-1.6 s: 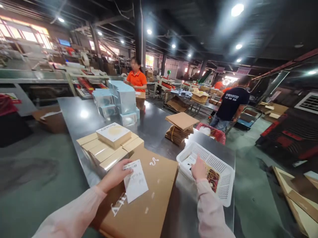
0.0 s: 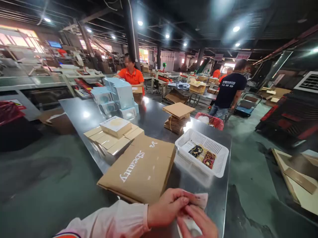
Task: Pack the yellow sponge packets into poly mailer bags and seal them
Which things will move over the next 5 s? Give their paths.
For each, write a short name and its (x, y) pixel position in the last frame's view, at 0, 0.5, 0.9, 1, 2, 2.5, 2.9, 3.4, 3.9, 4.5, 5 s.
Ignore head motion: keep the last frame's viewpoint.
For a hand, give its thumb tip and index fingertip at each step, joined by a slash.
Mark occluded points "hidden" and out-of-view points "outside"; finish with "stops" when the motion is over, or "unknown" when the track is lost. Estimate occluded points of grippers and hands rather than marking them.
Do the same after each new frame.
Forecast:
strip of white shipping labels: (193, 213) outside outside outside outside (116, 189) (111, 204) (100, 234) outside (134, 237) (161, 233)
flat brown cardboard box: (140, 168) (140, 168) (140, 168) (140, 168) (140, 168) (145, 166) (202, 214) (198, 216) stops

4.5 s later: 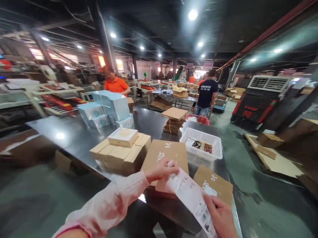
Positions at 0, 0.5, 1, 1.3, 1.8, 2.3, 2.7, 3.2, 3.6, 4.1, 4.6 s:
strip of white shipping labels: (191, 196) (205, 191) (216, 187) (182, 216) outside (150, 225) (151, 222) (157, 207) (145, 197) (166, 197) (173, 197)
flat brown cardboard box: (166, 160) (166, 160) (166, 160) (166, 160) (166, 160) (166, 160) (166, 160) (166, 160) (166, 160) (190, 158) (217, 198)
left hand: (180, 166)/(176, 169) (194, 132)/(192, 133) (207, 159)/(208, 160) (181, 204)/(181, 201) (153, 215)/(156, 210) (160, 207)/(162, 206) (163, 205)/(164, 206) (147, 209)/(150, 210) (142, 184)/(144, 173) (156, 176)/(157, 162) (168, 173)/(167, 167)
right hand: (205, 192)/(204, 203) (216, 170)/(210, 168) (217, 179)/(214, 179) (184, 202)/(185, 193) (158, 212)/(161, 196) (166, 215)/(163, 214) (164, 208)/(169, 210) (167, 157)/(169, 149) (159, 180)/(156, 168) (210, 182)/(217, 173) (183, 208)/(181, 196)

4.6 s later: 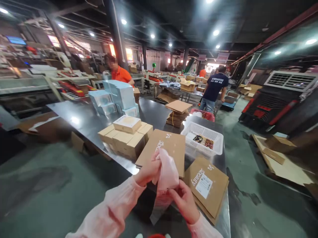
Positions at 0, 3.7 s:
strip of white shipping labels: (165, 180) (171, 192)
left hand: (163, 158)/(163, 154) (139, 201)/(149, 186)
right hand: (173, 190)/(173, 181) (169, 185)/(170, 183)

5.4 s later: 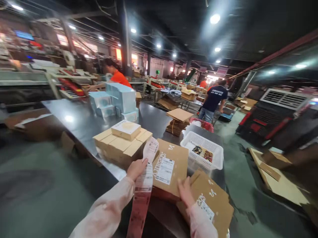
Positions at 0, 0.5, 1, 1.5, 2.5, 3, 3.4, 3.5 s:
strip of white shipping labels: (144, 182) (148, 171) (160, 188) (159, 226) (151, 205) (149, 187) (155, 177) (151, 184)
flat brown cardboard box: (168, 166) (172, 165) (185, 178) (202, 196) stops
flat brown cardboard box: hidden hidden (161, 166) (161, 166) (161, 166) (165, 166) (200, 174) (223, 187)
left hand: (145, 159)/(145, 165) (146, 160)/(146, 163) (165, 193)/(163, 195) (163, 202)/(161, 204) (147, 232)/(156, 219) (143, 160)/(144, 164) (155, 167)/(158, 167) (157, 176)/(159, 175)
right hand: (178, 177)/(185, 174) (182, 185)/(189, 177) unknown

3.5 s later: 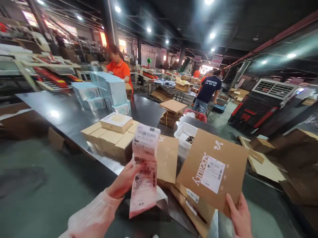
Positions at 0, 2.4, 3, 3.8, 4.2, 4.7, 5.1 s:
strip of white shipping labels: (144, 171) (157, 186) (150, 197) (141, 192) (140, 198) (138, 194) (139, 193)
flat brown cardboard box: (166, 159) (200, 184) (193, 174) stops
left hand: (149, 163)/(152, 162) (156, 180)/(157, 186) (154, 176)/(151, 184) (139, 170)/(142, 172) (141, 171)/(140, 177) (131, 169)/(138, 173) (145, 175)/(147, 179)
right hand: (219, 189)/(226, 183) (203, 192)/(210, 182) (154, 178)/(155, 179) (145, 180)/(145, 183) (147, 183)/(143, 185) (143, 183)/(142, 177) (145, 175)/(146, 173)

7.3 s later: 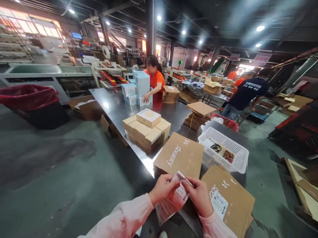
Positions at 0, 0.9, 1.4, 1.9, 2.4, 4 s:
strip of white shipping labels: (174, 197) (172, 187) (163, 183) (178, 177) (182, 206) (167, 160)
flat brown cardboard box: (180, 157) (180, 157) (182, 158) (232, 195) (227, 203) (227, 203)
left hand: (181, 181)/(177, 187) (169, 196)/(173, 197) (164, 151)/(166, 154) (182, 166)/(184, 172) unknown
right hand: (181, 180)/(180, 179) (182, 148)/(187, 146) (188, 175)/(189, 169) (247, 216)/(254, 212) (184, 198)/(181, 193) unknown

